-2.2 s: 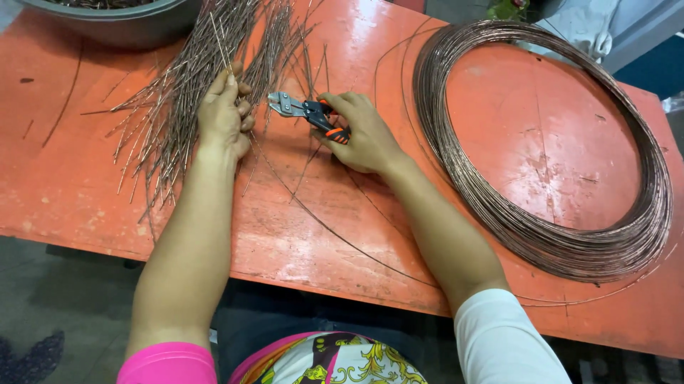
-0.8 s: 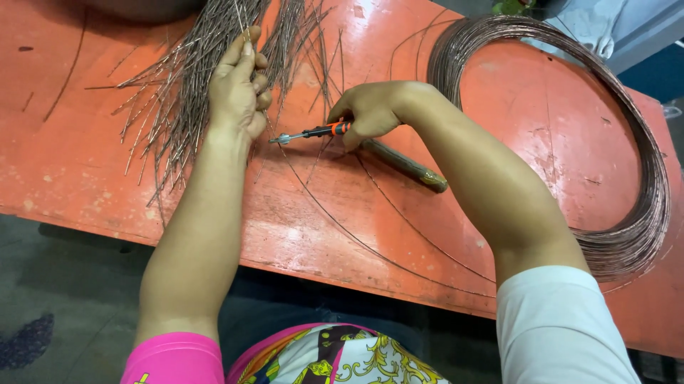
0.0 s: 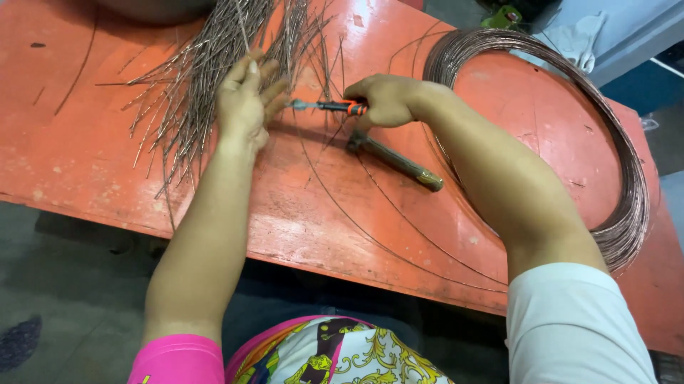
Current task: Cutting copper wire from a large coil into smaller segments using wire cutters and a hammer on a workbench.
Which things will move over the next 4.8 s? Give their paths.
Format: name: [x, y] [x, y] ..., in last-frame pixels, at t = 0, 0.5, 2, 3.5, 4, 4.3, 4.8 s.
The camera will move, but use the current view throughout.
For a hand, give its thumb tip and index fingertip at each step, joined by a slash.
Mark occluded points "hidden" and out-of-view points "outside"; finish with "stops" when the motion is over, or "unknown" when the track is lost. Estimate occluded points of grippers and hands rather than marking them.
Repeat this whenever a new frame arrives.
orange and black wire cutters: [333, 107] [339, 83] [340, 133] [373, 100] [352, 137] [364, 121] [359, 121]
long copper wire strand from the coil: [342, 211] [351, 211] [344, 199] [371, 177] [377, 187] stops
short straight copper wire piece: [250, 59] [303, 138] [256, 96] [271, 45] [272, 43] [273, 44] [279, 43]
left hand: [254, 68]/[259, 52] [305, 129]/[315, 117] [256, 102]/[265, 88] [275, 50]/[284, 33] [276, 49]/[281, 29] [278, 48]/[284, 30] [282, 48]/[287, 28]
right hand: [358, 127]/[365, 116] [359, 113]/[363, 103] [364, 158]/[355, 136] [378, 127]/[368, 116] [372, 152]/[367, 127] [403, 131]/[397, 117] [411, 117]/[401, 117]

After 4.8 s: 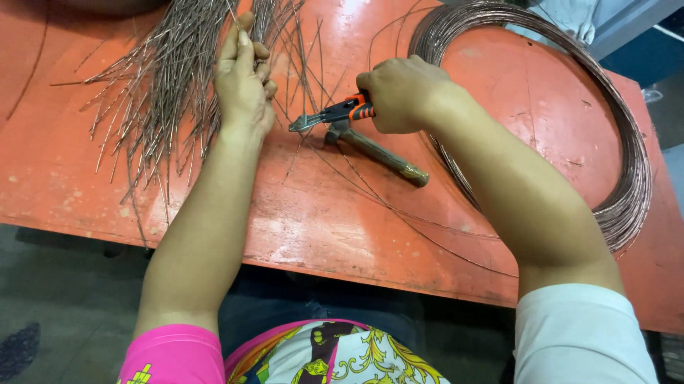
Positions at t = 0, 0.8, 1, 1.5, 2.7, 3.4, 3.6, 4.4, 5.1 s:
orange and black wire cutters: [333, 113] [330, 109] [329, 113] [352, 65] [351, 100] [423, 174] [432, 174] [447, 210] [438, 183]
long copper wire strand from the coil: [358, 187] [357, 188] [354, 187] [395, 219] [401, 215] [408, 214] [415, 220] [396, 187] [340, 144]
short straight copper wire piece: [242, 32] [240, 29] [240, 30] [287, 72] [316, 104] [322, 104] [338, 109] [319, 95] [227, 88]
left hand: [246, 37]/[249, 14] [244, 35]/[247, 12] [245, 34]/[249, 13] [287, 76]/[298, 62] [316, 106]/[326, 99] [320, 106]/[328, 102] [334, 111]/[345, 107] [318, 94]/[330, 86] [235, 102]/[234, 78]
right hand: [388, 106]/[379, 105] [384, 97]/[373, 104] [380, 101]/[376, 109] [405, 68]/[401, 70] [366, 123]/[374, 119] [446, 197]/[444, 189] [474, 200]/[464, 190] [495, 230]/[478, 221] [469, 192]/[468, 175]

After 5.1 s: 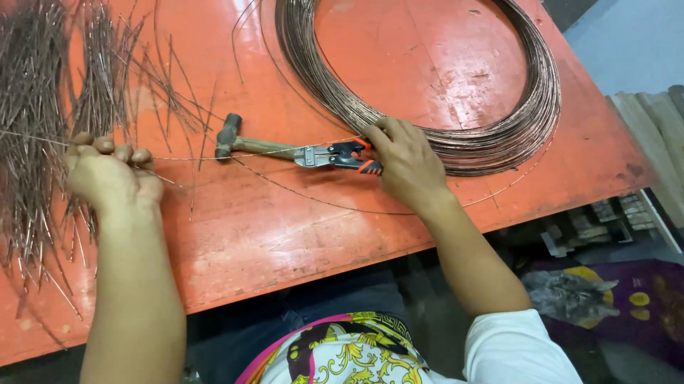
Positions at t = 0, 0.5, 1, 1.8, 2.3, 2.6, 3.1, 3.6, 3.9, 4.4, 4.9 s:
orange and black wire cutters: [342, 156] [325, 220] [322, 223] [176, 102] [183, 122] [220, 124] [223, 139] [222, 140] [223, 142] [222, 142] [203, 150]
long copper wire strand from the coil: [230, 158] [238, 196] [244, 194] [260, 223] [259, 212] [256, 211] [257, 213] [257, 214] [252, 212] [258, 215] [255, 229]
short straight copper wire piece: [85, 149] [58, 148] [96, 125] [107, 115] [90, 114] [84, 112] [78, 118] [74, 125] [70, 121] [71, 118] [62, 116]
left hand: [105, 160]/[87, 137] [71, 160]/[62, 134] [93, 127]/[103, 114] [105, 116]/[117, 104] [89, 117]/[95, 101] [90, 113]/[90, 98] [83, 117]/[83, 101] [79, 125]/[74, 108] [72, 120]/[66, 99] [75, 121]/[64, 99] [67, 119]/[55, 95]
right hand: [375, 152]/[366, 136] [366, 219]/[339, 193] [362, 229]/[326, 194] [199, 134]/[200, 132] [217, 148]/[194, 127] [249, 131]/[238, 112] [257, 144]/[229, 132] [256, 146]/[228, 136] [257, 147]/[237, 134] [256, 145]/[230, 134] [233, 139]/[245, 134]

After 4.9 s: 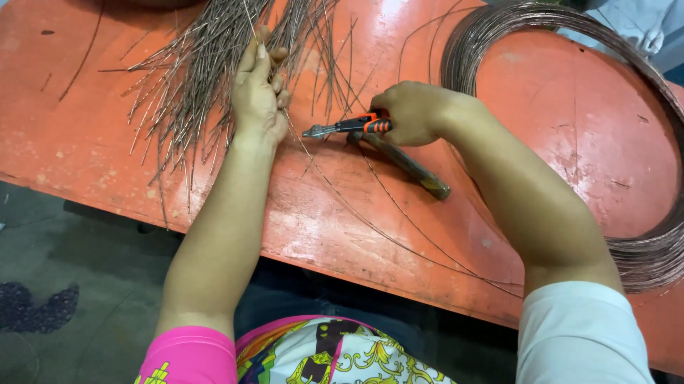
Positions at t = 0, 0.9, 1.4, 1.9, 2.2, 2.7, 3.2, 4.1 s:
orange and black wire cutters: [348, 126] [339, 129] [338, 129] [353, 54] [346, 63] [343, 72] [345, 71] [348, 129]
long copper wire strand from the coil: [358, 214] [353, 214] [351, 216] [363, 218] [344, 228] [343, 239] [343, 248] [344, 216]
short straight copper wire piece: [261, 47] [268, 47] [267, 41] [308, 106] [303, 125] [300, 129] [298, 130] [264, 43]
left hand: [264, 51]/[266, 29] [272, 52]/[275, 30] [270, 48]/[272, 24] [312, 97]/[319, 78] [301, 113]/[311, 105] [299, 119]/[310, 106] [295, 121]/[308, 109] [266, 48]/[278, 29]
right hand: [380, 129]/[388, 129] [368, 131]/[376, 128] [369, 135]/[375, 133] [379, 88]/[377, 80] [371, 103]/[364, 89] [367, 102]/[365, 99] [366, 100]/[372, 98] [373, 152]/[364, 138]

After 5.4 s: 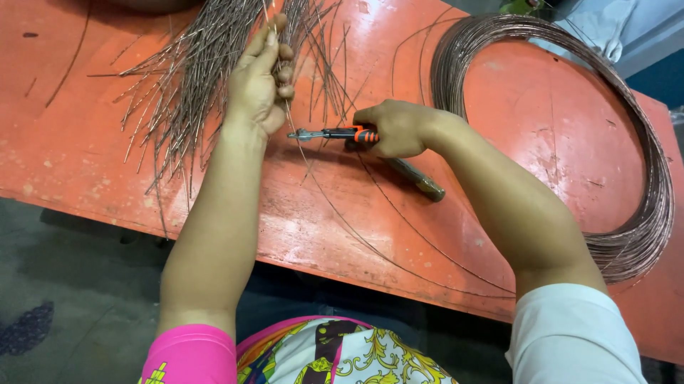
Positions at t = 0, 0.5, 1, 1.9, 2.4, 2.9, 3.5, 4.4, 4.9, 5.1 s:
orange and black wire cutters: [337, 133] [349, 122] [339, 91] [344, 94] [344, 95] [341, 111] [348, 134] [349, 133] [344, 130] [342, 125]
long copper wire strand from the coil: [342, 219] [357, 203] [371, 207] [350, 264] [354, 272] [347, 233] [353, 223] [359, 222] [356, 222] [359, 215]
short straight copper wire piece: [271, 36] [213, 22] [299, 123] [302, 152] [308, 156] [256, 109] [268, 43] [283, 31] [285, 25] [272, 13]
left hand: [276, 42]/[282, 19] [216, 22]/outside [301, 115]/[307, 102] [300, 145]/[311, 135] [304, 151]/[315, 142] [258, 111]/[265, 96] [271, 45]/[278, 27] [289, 29]/[298, 13] [291, 22]/[300, 4] [278, 13]/outside
right hand: [370, 151]/[376, 144] [375, 150]/[375, 140] [357, 127]/[350, 108] [366, 122]/[362, 109] [370, 119]/[363, 112] [366, 132]/[365, 115] [373, 152]/[381, 142] [376, 152]/[381, 144] [382, 148]/[373, 141] [383, 141]/[372, 135]

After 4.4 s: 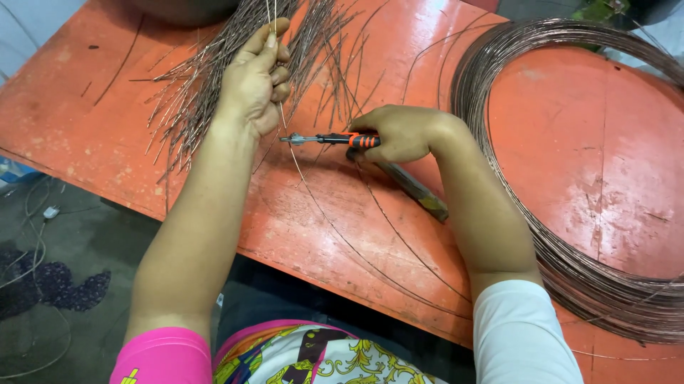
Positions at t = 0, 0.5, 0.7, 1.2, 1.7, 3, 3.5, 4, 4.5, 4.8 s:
orange and black wire cutters: [333, 139] [331, 135] [330, 130] [346, 95] [347, 98] [346, 101] [347, 99] [339, 121] [335, 136] [337, 136]
long copper wire strand from the coil: [333, 228] [332, 228] [336, 222] [367, 208] [349, 252] [347, 258] [347, 257] [319, 234] [328, 230] [329, 230]
short straight copper wire piece: [273, 38] [275, 33] [263, 22] [297, 128] [300, 153] [301, 157] [301, 156] [246, 65] [268, 36] [267, 34]
left hand: [277, 37]/[287, 22] [280, 31]/[290, 13] [268, 22]/[276, 5] [296, 125]/[305, 112] [298, 145]/[310, 135] [301, 151]/[313, 143] [299, 149]/[310, 141] [251, 65]/[261, 54] [270, 37]/[284, 25] [271, 33]/[283, 23]
right hand: [359, 158]/[368, 152] [367, 155]/[362, 148] [370, 149]/[362, 142] [372, 127]/[366, 110] [364, 129]/[366, 114] [356, 132]/[359, 125] [356, 129]/[362, 121] [362, 142]/[365, 130] [355, 154]/[362, 146] [354, 157]/[359, 148]

